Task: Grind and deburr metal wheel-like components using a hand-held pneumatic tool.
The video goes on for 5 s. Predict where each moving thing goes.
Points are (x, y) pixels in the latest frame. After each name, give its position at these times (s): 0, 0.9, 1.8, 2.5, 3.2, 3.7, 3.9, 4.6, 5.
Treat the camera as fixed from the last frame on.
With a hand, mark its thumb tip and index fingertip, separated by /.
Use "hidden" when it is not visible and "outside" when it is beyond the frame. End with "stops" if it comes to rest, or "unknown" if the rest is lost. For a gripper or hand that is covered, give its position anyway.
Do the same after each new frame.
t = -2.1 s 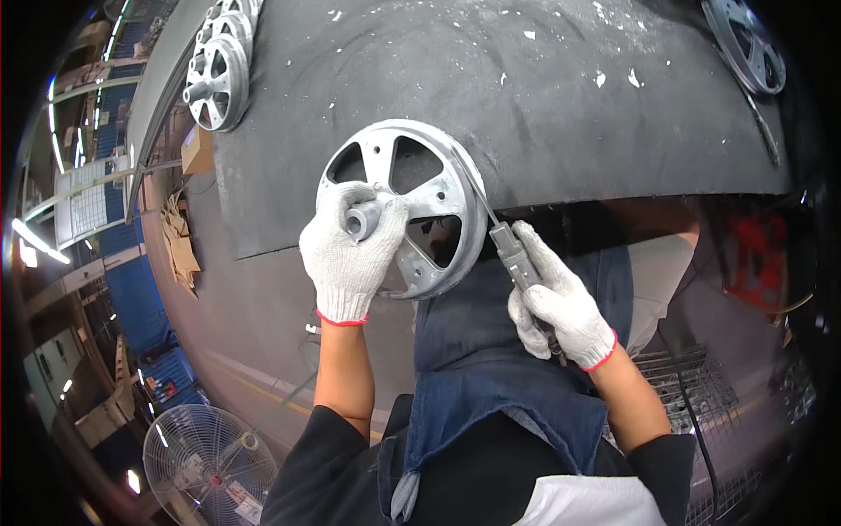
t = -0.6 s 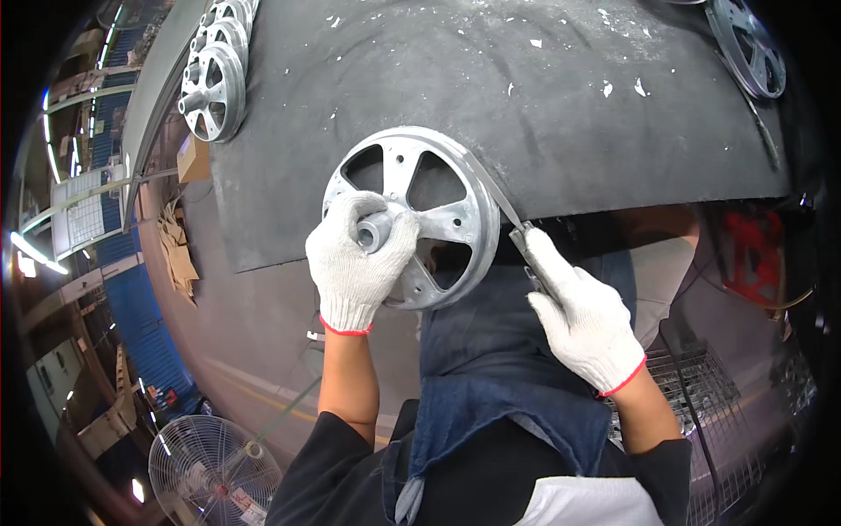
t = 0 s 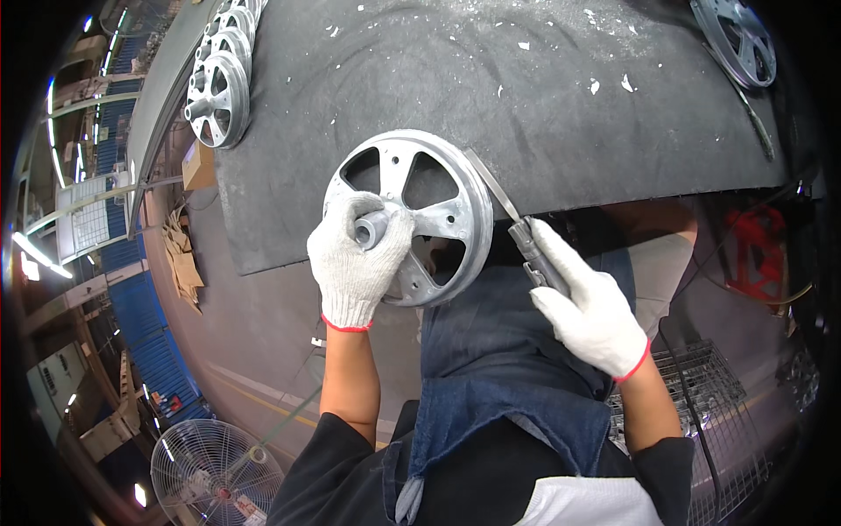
gray pneumatic file tool: (534, 250) (547, 253) (545, 254) (529, 264) (536, 265) (529, 271) (533, 266) (558, 264) (562, 261)
left hand: (398, 212)/(379, 203) (395, 215)/(376, 200) (399, 220)/(379, 206) (401, 218)/(384, 217) (404, 215)/(386, 215) (403, 216)/(386, 216) (406, 214)/(388, 214) (421, 218)/(400, 213) (426, 214)/(401, 208)
right hand: (539, 292)/(537, 218) (539, 301)/(542, 228) (533, 316)/(550, 226) (543, 317)/(532, 245) (558, 310)/(534, 245) (548, 315)/(529, 247) (537, 305)/(539, 233) (556, 310)/(549, 249) (561, 313)/(563, 251)

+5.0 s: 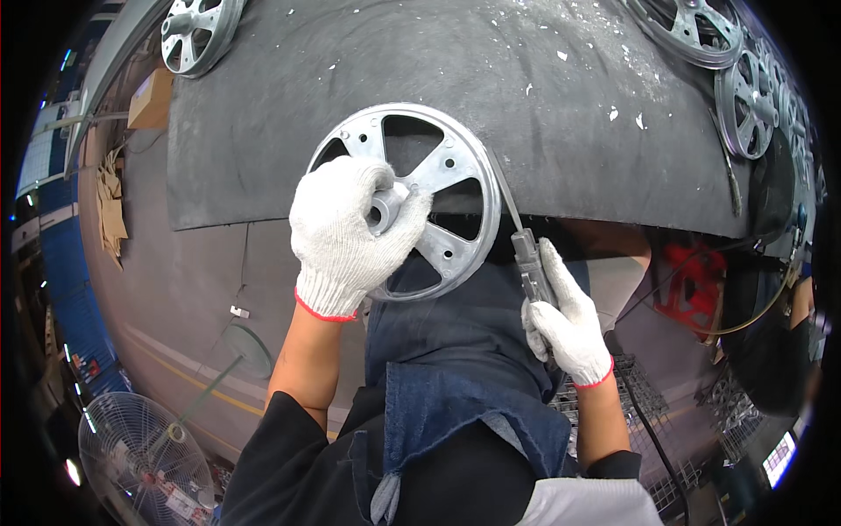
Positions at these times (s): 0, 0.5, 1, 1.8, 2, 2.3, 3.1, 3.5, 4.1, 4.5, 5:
gray pneumatic file tool: (530, 263) (575, 248) (530, 261) (510, 271) (516, 268) (522, 270) (528, 265) (543, 265) (525, 263) (545, 256) (514, 262)
left hand: (416, 193)/(391, 180) (420, 188)/(386, 160) (425, 188)/(383, 169) (400, 204)/(365, 175) (405, 206)/(370, 178) (404, 202)/(369, 175) (410, 203)/(373, 175) (402, 194)/(380, 167) (402, 184)/(379, 164) (398, 195)/(380, 169) (391, 194)/(370, 166)
right hand: (525, 314)/(529, 254) (531, 304)/(590, 215) (520, 301)/(531, 236) (508, 315)/(522, 248) (510, 309)/(528, 235) (509, 313)/(535, 245) (527, 295)/(546, 230) (527, 303)/(558, 231) (518, 301)/(530, 243) (524, 297)/(552, 231) (509, 300)/(528, 237)

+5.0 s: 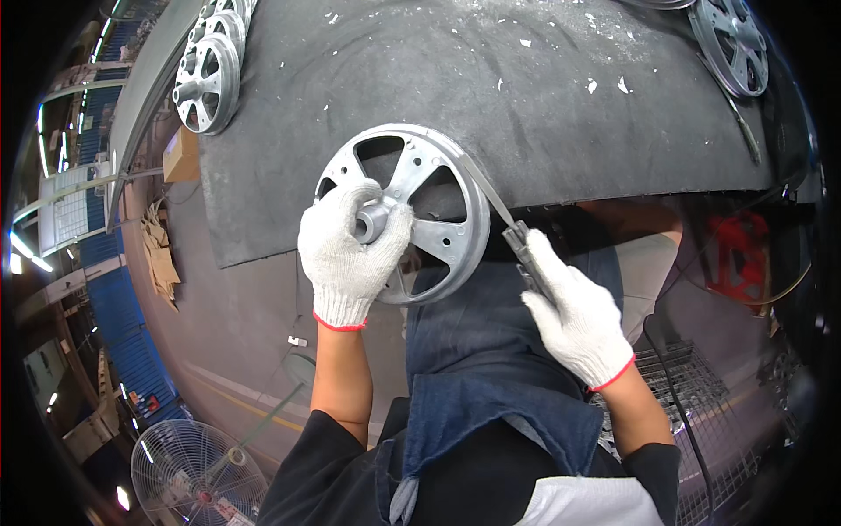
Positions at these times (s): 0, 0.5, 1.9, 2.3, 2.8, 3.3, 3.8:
gray pneumatic file tool: (528, 256) (532, 256) (564, 250) (534, 249) (527, 251) (521, 249) (527, 241)
left hand: (399, 210)/(376, 188) (402, 208)/(378, 188) (413, 203)/(392, 193) (415, 202)/(383, 193) (405, 196)/(379, 190) stops
right hand: (531, 296)/(535, 229) (536, 299)/(536, 234) (543, 312)/(572, 216) (531, 291)/(537, 215) (530, 298)/(527, 225) (527, 298)/(527, 218) (533, 292)/(527, 218)

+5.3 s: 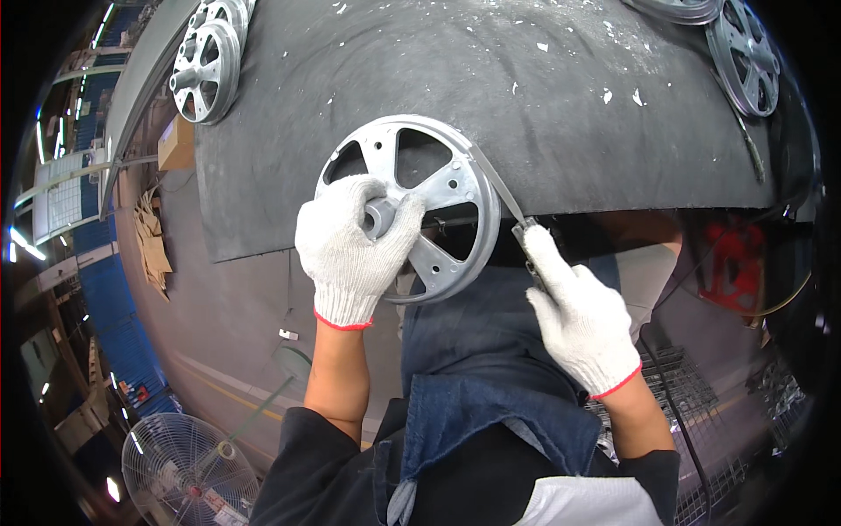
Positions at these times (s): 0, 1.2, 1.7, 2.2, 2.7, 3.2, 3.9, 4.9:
gray pneumatic file tool: (535, 251) (549, 256) (544, 258) (543, 258) (539, 261) (536, 266) (549, 262) (543, 264)
right hand: (536, 297)/(530, 230) (546, 297)/(554, 228) (540, 304)/(546, 238) (540, 304)/(544, 239) (540, 309)/(539, 246) (538, 311)/(537, 240) (548, 315)/(555, 244) (550, 319)/(542, 246)

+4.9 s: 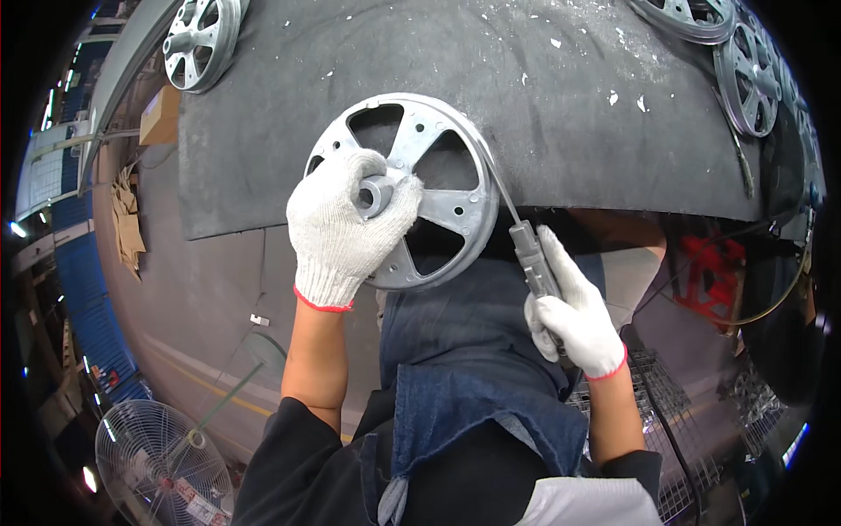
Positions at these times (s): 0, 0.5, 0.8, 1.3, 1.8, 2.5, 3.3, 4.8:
gray pneumatic file tool: (532, 256) (535, 254) (562, 254) (527, 251) (542, 247) (516, 248) (526, 246) (620, 190)
left hand: (403, 181)/(385, 168) (402, 181)/(381, 168) (398, 184)/(379, 162) (395, 174)/(371, 150) (396, 187)/(372, 162) (389, 178)/(363, 173) (398, 174)/(371, 171) (320, 206)/(288, 196)
right hand: (538, 312)/(531, 239) (535, 291)/(549, 221) (526, 317)/(568, 228) (523, 296)/(529, 228) (519, 304)/(553, 218) (520, 299)/(522, 230) (526, 283)/(544, 208) (583, 248)/(617, 181)

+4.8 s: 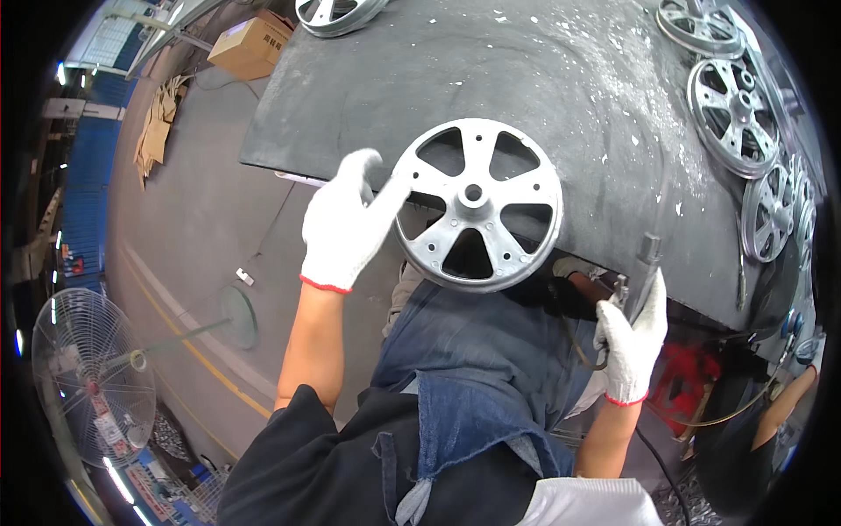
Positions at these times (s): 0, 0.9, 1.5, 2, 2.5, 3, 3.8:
silver five-spoke metal wheel: (476, 203) (537, 135) (570, 111) (570, 114) (575, 89) (579, 91) (556, 80)
gray pneumatic file tool: (643, 271) (657, 204) (626, 242) (603, 239) (593, 239) (568, 229) (630, 202)
left hand: (400, 186)/(370, 165) (476, 113)/(477, 31) (583, 53)/(586, 28) (585, 58)/(579, 27) (532, 87)/(516, 21) (540, 94)/(519, 21) (555, 23)/(558, 2)
right hand: (601, 308)/(641, 264) (622, 222)/(670, 193) (605, 270)/(643, 223) (583, 273)/(621, 218) (567, 307)/(603, 222) (559, 291)/(578, 207) (608, 242)/(645, 184)

